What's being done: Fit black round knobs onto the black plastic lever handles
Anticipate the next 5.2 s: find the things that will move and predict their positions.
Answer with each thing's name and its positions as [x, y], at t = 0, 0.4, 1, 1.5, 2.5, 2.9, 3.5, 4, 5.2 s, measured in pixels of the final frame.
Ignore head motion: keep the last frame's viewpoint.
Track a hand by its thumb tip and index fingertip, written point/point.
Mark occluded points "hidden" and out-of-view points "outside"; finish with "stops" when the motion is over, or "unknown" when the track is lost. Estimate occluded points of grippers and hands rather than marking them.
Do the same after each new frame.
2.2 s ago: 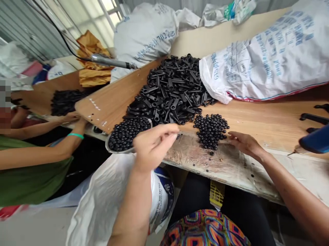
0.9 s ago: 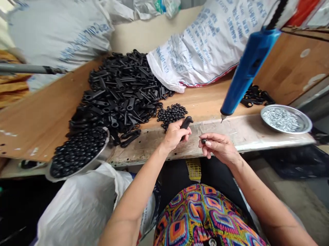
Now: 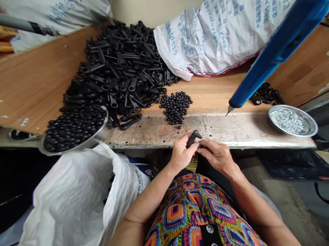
black plastic lever handle: [192, 139] [197, 141] [199, 139] [201, 139] [193, 134] [250, 123] hidden hidden hidden
black round knob: [200, 145] [210, 142] [209, 140] [208, 139] hidden hidden hidden hidden hidden
black plastic lever handle: [131, 123] [131, 123] [131, 123] [131, 123] [131, 123] [131, 123] [134, 119] [141, 119] [189, 139]
left hand: [200, 143]/[199, 140] [198, 146]/[199, 133] [197, 144]/[199, 130] [198, 145]/[196, 131] [191, 138]/[193, 136] [160, 120]/[153, 115] [134, 123]/[132, 121] [150, 124]/[149, 123] [195, 145]/[197, 141]
right hand: [199, 151]/[197, 147] [213, 142]/[209, 138] [211, 141]/[207, 139] [210, 139]/[205, 138] [193, 133]/[188, 126] [258, 124]/[254, 122] [228, 138]/[225, 140] [178, 129]/[180, 130] [204, 142]/[200, 134]

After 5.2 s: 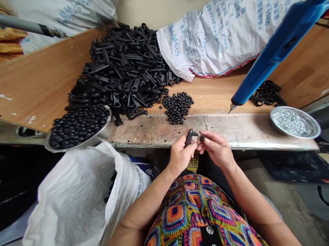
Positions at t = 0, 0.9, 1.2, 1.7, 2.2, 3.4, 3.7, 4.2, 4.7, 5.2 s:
black plastic lever handle: [189, 138] [189, 139] [192, 139] [194, 136] [195, 134] [199, 132] [200, 132] [204, 134] [218, 137] [221, 138]
black round knob: [202, 139] [201, 139] [202, 138] [202, 136] [200, 134] [203, 133] [204, 132] [211, 136] [220, 139] [222, 140]
left hand: [196, 144]/[197, 140] [193, 144]/[193, 134] [194, 144]/[193, 131] [193, 142]/[193, 128] [193, 140]/[191, 127] [193, 137]/[194, 125] [194, 137]/[195, 124] [199, 141]/[202, 128] [207, 143]/[211, 129] [208, 142]/[211, 129]
right hand: [204, 141]/[200, 134] [201, 141]/[197, 137] [204, 138]/[199, 137] [204, 135]/[199, 137] [203, 132]/[201, 142] [204, 127]/[202, 137] [207, 128]/[207, 136] [215, 136]/[210, 133] [222, 139]/[219, 138] [224, 139]/[220, 137]

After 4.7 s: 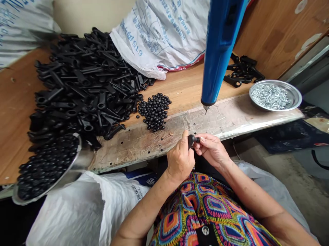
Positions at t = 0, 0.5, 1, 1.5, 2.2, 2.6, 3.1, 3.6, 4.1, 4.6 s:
black plastic lever handle: [191, 141] [194, 141] [186, 129] hidden hidden hidden hidden hidden hidden hidden
black plastic lever handle: [114, 131] [114, 131] [114, 131] [114, 131] [114, 131] [115, 131] [127, 131] [141, 139] [149, 124] [173, 124]
left hand: [187, 146]/[187, 131] [189, 145]/[188, 130] [180, 135]/[180, 127] [179, 137]/[178, 137] [132, 146]/[134, 137] [104, 141]/[107, 135] [117, 135]/[121, 130] [130, 142]/[135, 138] [147, 130]/[151, 125] [166, 127]/[169, 115]
right hand: [200, 139]/[196, 138] [202, 138]/[199, 137] [184, 107]/[175, 98] [171, 128]/[165, 122] unknown

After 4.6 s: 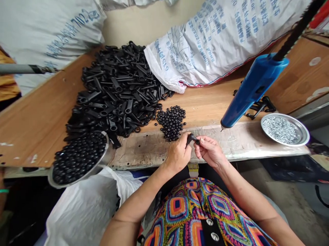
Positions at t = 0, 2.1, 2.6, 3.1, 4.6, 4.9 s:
black plastic lever handle: [190, 139] hidden [242, 141] hidden hidden hidden
black plastic lever handle: hidden hidden hidden [134, 125] [187, 139] [183, 145]
left hand: [188, 144]/[191, 134] [190, 148]/[191, 149] [188, 146]/[186, 138] [135, 126]/[135, 126] [185, 152]/[183, 144] [192, 150]/[193, 149]
right hand: [201, 140]/[197, 140] [185, 140]/[181, 133] [249, 137]/[248, 138] [229, 146]/[227, 145] [197, 149]/[191, 146] [203, 148]/[197, 146]

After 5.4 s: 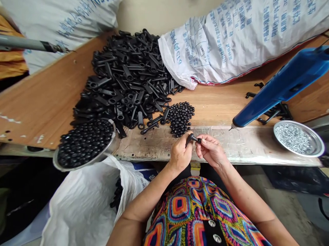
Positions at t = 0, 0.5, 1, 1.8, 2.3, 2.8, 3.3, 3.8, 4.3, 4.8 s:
black plastic lever handle: [190, 139] [191, 138] [195, 141] [198, 148] [199, 152] [307, 112] hidden hidden hidden hidden
black plastic lever handle: [150, 128] [150, 128] [150, 128] [150, 128] [150, 128] [151, 126] [152, 124] [154, 124] [154, 127] [188, 143]
left hand: [191, 141]/[194, 134] [187, 141]/[189, 130] [190, 145]/[191, 134] [197, 147]/[196, 146] [199, 156]/[201, 150] [167, 131]/[164, 124] [151, 126]/[151, 123] [154, 128]/[153, 127] [155, 134]/[156, 130] [190, 145]/[192, 142]
right hand: [202, 141]/[198, 140] [199, 141]/[196, 141] [202, 142]/[201, 145] [192, 129]/[189, 116] [203, 159]/[197, 151] [312, 118]/[310, 115] [220, 159]/[219, 160] [182, 144]/[183, 143] [193, 145]/[188, 142] [199, 144]/[194, 142]

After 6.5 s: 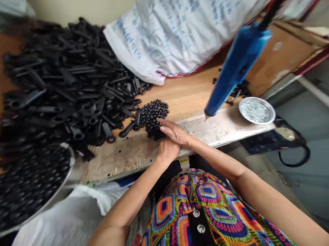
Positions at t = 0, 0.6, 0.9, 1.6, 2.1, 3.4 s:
black plastic lever handle: [127, 129] [127, 129] [132, 126] [125, 126] [132, 137] [166, 136]
black round knob: hidden hidden hidden hidden [167, 122] [175, 135]
left hand: [177, 141]/[177, 139] [145, 131]/[139, 126] [132, 133]/[128, 128] [131, 131]/[132, 128] [143, 138]/[144, 132] [165, 142]/[164, 128]
right hand: [164, 129]/[159, 121] [231, 127]/[230, 129] [268, 79]/[268, 82] [175, 127]/[173, 126] [168, 125]/[168, 125] [178, 135]/[173, 134]

